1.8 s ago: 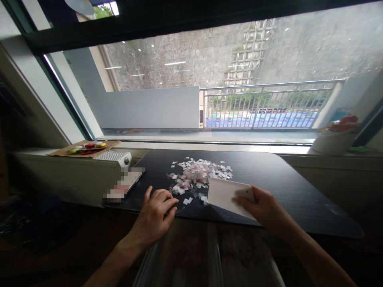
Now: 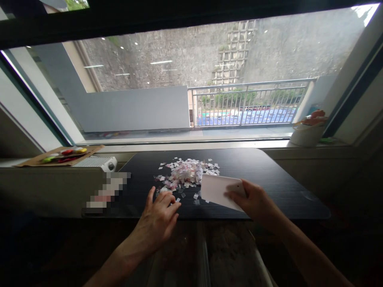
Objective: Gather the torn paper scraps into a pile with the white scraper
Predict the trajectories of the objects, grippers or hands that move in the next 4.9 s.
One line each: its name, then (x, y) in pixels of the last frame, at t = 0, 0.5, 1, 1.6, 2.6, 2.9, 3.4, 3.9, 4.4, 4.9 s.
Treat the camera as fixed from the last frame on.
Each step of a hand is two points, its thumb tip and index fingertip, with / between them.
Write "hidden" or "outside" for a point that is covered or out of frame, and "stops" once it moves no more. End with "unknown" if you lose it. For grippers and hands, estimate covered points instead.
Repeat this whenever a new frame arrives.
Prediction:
white scraper: (222, 192) (213, 198) (208, 204) (194, 193) (234, 188) (237, 186) (227, 193) (239, 203) (217, 182) (196, 188)
left hand: (173, 212)/(182, 208) (164, 213)/(174, 207) (162, 212)/(171, 207) (152, 215)/(162, 209) (159, 216)/(169, 208) (160, 218)/(170, 209) (159, 218)/(167, 209) (159, 217)/(169, 209) (157, 218)/(167, 210) (156, 219)/(168, 211)
right hand: (227, 193)/(228, 193) (218, 199)/(218, 193) (215, 204)/(213, 199) (198, 193)/(199, 194) (240, 190)/(241, 190) (243, 189)/(244, 187) (233, 194)/(231, 190) (245, 201)/(242, 198) (220, 185)/(223, 184) (204, 189)/(206, 189)

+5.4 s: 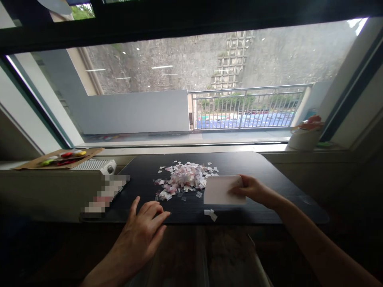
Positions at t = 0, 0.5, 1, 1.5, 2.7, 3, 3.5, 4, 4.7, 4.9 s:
white scraper: (224, 190) (223, 196) (227, 203) (217, 189) (206, 203) (201, 205) (205, 191) (201, 184) (195, 194) (190, 191)
left hand: (159, 224)/(170, 215) (158, 225)/(168, 215) (159, 225)/(169, 215) (158, 223)/(169, 214) (157, 224)/(167, 216) (157, 224)/(167, 217) (171, 207)/(179, 200) (173, 205)/(179, 205) (149, 219)/(158, 211) (148, 220)/(156, 213)
right hand: (229, 192)/(231, 187) (227, 196)/(226, 191) (235, 204)/(230, 197) (220, 190)/(225, 187) (212, 202)/(212, 197) (206, 206)/(208, 200) (208, 190)/(213, 189) (204, 186)/(209, 185) (199, 194)/(201, 193) (196, 193)/(198, 191)

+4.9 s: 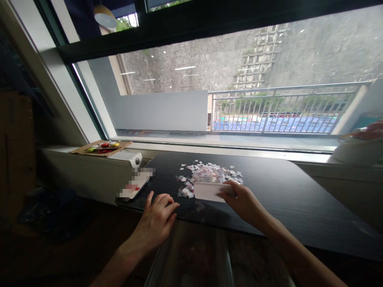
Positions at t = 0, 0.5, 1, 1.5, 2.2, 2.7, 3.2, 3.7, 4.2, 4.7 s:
white scraper: (214, 192) (228, 198) (221, 207) (220, 195) (256, 193) (252, 194) (262, 205) (267, 212) (267, 216) (268, 211)
left hand: (172, 213)/(179, 207) (170, 216)/(178, 210) (170, 216)/(178, 209) (171, 215)/(179, 208) (179, 210)/(186, 204) (180, 211)/(187, 205) (186, 212)/(194, 206) (203, 215)/(213, 211) (185, 216)/(193, 209) (186, 217)/(194, 211)
right hand: (221, 195)/(223, 193) (233, 199)/(235, 194) (228, 208)/(228, 203) (225, 198)/(224, 197) (265, 197)/(259, 195) (255, 197)/(253, 196) (267, 206)/(263, 207) (275, 217)/(272, 218) (277, 218)/(274, 212) (275, 214)/(274, 209)

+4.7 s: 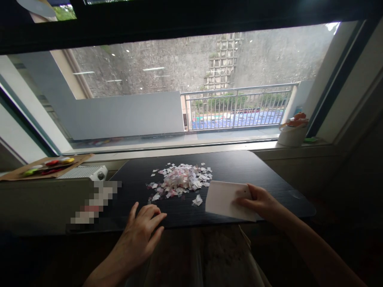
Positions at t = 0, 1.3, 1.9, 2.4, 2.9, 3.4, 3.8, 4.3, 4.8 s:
white scraper: (230, 200) (239, 196) (233, 193) (229, 205) (221, 199) (214, 198) (207, 206) (202, 211) (197, 208)
left hand: (157, 227)/(166, 217) (159, 226)/(168, 217) (158, 227)/(166, 218) (158, 227)/(166, 218) (155, 227)/(164, 219) (148, 224)/(157, 214) (151, 199)/(150, 186) (151, 198)/(151, 187) (152, 197)/(152, 189)
right hand: (234, 201)/(235, 196) (242, 196)/(245, 195) (238, 195)/(237, 190) (236, 205)/(233, 199) (225, 200)/(229, 200) (217, 198)/(220, 198) (214, 204)/(217, 205) (208, 208)/(211, 208) (203, 206)/(205, 205)

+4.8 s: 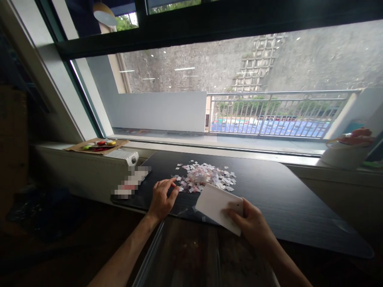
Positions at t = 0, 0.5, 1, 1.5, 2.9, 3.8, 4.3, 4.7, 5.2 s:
white scraper: (219, 208) (217, 203) (214, 208) (229, 209) (214, 210) (248, 196) (257, 204) (256, 203) (259, 208)
left hand: (177, 187)/(178, 180) (177, 187)/(178, 180) (177, 187)/(178, 181) (178, 187)/(179, 181) (178, 187)/(179, 182) (178, 189)/(178, 184) (191, 199)/(195, 193) (197, 218)/(204, 213) (195, 220)/(203, 217)
right hand: (226, 208)/(228, 208) (225, 205)/(225, 200) (220, 209)/(220, 205) (235, 207)/(236, 204) (220, 211)/(221, 209) (254, 200)/(252, 196) (264, 209)/(262, 207) (265, 208)/(264, 207) (266, 210)/(268, 213)

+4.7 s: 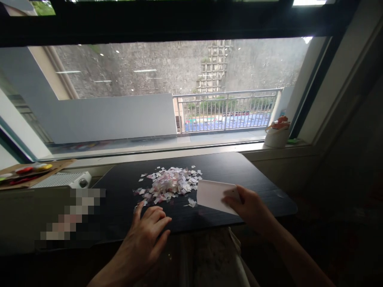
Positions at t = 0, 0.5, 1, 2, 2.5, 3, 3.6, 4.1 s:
white scraper: (218, 196) (220, 200) (225, 208) (208, 227) (208, 229) (213, 228) (219, 198) (224, 201)
left hand: (164, 230)/(172, 222) (162, 234)/(171, 227) (161, 237)/(169, 229) (146, 246)/(159, 234) (146, 244)/(157, 234) (147, 244)/(157, 233) (149, 242)/(161, 232) (151, 246)/(161, 232)
right hand: (225, 198)/(225, 197) (225, 200)/(227, 202) (232, 207)/(234, 208) (215, 226)/(216, 223) (212, 229)/(214, 227) (218, 231)/(220, 225) (223, 200)/(223, 199) (229, 201)/(229, 201)

